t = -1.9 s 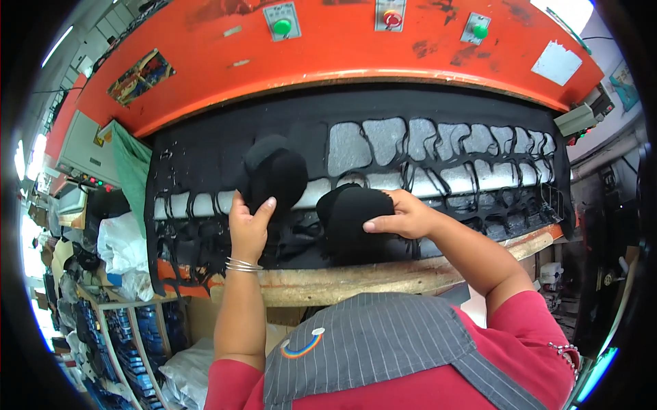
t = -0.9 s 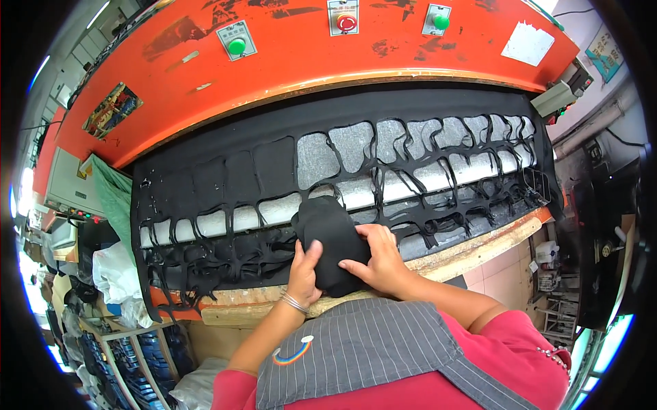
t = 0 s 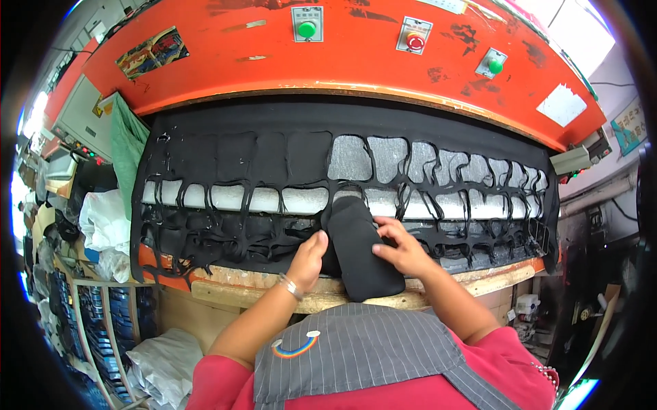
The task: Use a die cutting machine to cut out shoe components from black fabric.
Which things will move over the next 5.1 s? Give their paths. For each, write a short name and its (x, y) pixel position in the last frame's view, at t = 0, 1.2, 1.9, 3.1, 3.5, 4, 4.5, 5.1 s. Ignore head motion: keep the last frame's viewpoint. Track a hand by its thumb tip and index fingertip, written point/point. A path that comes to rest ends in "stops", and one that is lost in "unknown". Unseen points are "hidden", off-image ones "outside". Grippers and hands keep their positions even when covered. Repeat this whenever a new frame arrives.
thick stack of black fabric cutouts: (359, 248) (344, 247) (347, 280) (198, 232) (207, 218) (240, 239) stops
stack of black fabric cutouts: (309, 157) (309, 157) (309, 157) (297, 151) (309, 148) (313, 143) (300, 157) (239, 153)
left hand: (323, 234)/(338, 231) (352, 273)/(320, 217) (318, 257)/(345, 247) (197, 265)/(182, 221) (189, 235)/(192, 214) (239, 209)/(238, 180) (284, 159)/(281, 152) (230, 159)/(236, 141)
right hand: (373, 251)/(374, 231) (351, 285)/(369, 227) (377, 216)/(345, 202) (300, 139)/(323, 144) (310, 140)/(330, 140) (306, 144)/(343, 128) (311, 171)/(330, 136) (272, 146)/(287, 143)

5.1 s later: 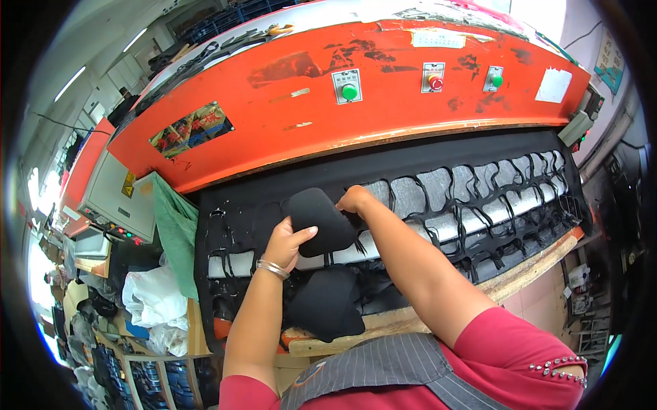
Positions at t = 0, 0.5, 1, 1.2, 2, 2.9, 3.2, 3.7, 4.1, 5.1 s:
stack of black fabric cutouts: (321, 220) (349, 211) (231, 204) (242, 228) (248, 241) (258, 224) (195, 223) (174, 240) (184, 237) (163, 258)
left hand: (315, 227)/(313, 210) (345, 209)/(335, 197) (236, 206)/(226, 181) (239, 223)/(238, 196) (235, 236)/(241, 237) (257, 223)/(260, 212) (178, 224)/(189, 207) (175, 246)/(173, 228) (187, 243)/(184, 231) (158, 260)/(162, 258)
right hand: (336, 207)/(348, 202) (361, 197)/(352, 191) (305, 198)/(316, 193) (299, 198)/(314, 203) (302, 194)/(315, 186) (271, 219)/(263, 208) (269, 224)/(274, 204) (185, 230)/(199, 219) (232, 207)/(237, 213) (212, 208)/(231, 203)

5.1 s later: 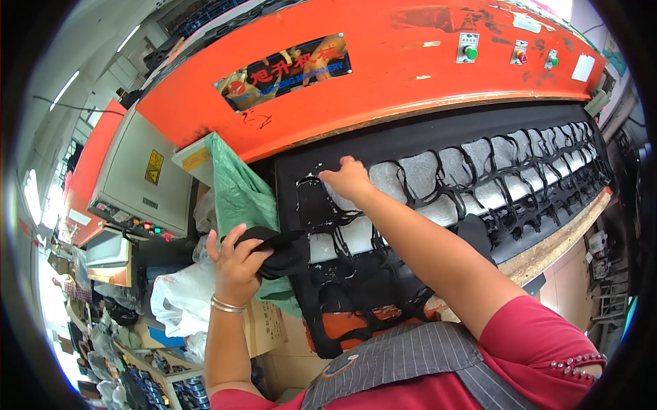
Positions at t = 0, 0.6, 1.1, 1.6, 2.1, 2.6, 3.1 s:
thick stack of black fabric cutouts: (473, 241) (473, 241) (473, 241) (473, 241) (473, 241) (473, 241) (475, 285)
stack of black fabric cutouts: (275, 252) (238, 245) (306, 205) (270, 244) (482, 241) (474, 243) (465, 248)
left hand: (258, 259)/(267, 253) (247, 261)/(228, 240) (302, 211)/(297, 194) (261, 256)/(250, 232) (466, 225)/(449, 213) (472, 229)/(460, 229) (456, 287)/(454, 254)
right hand: (324, 175)/(341, 167) (301, 194)/(311, 189) (310, 188)/(303, 184) (326, 186)/(320, 176) (493, 237)/(477, 231) (499, 238)/(487, 241) (475, 286)/(488, 244)

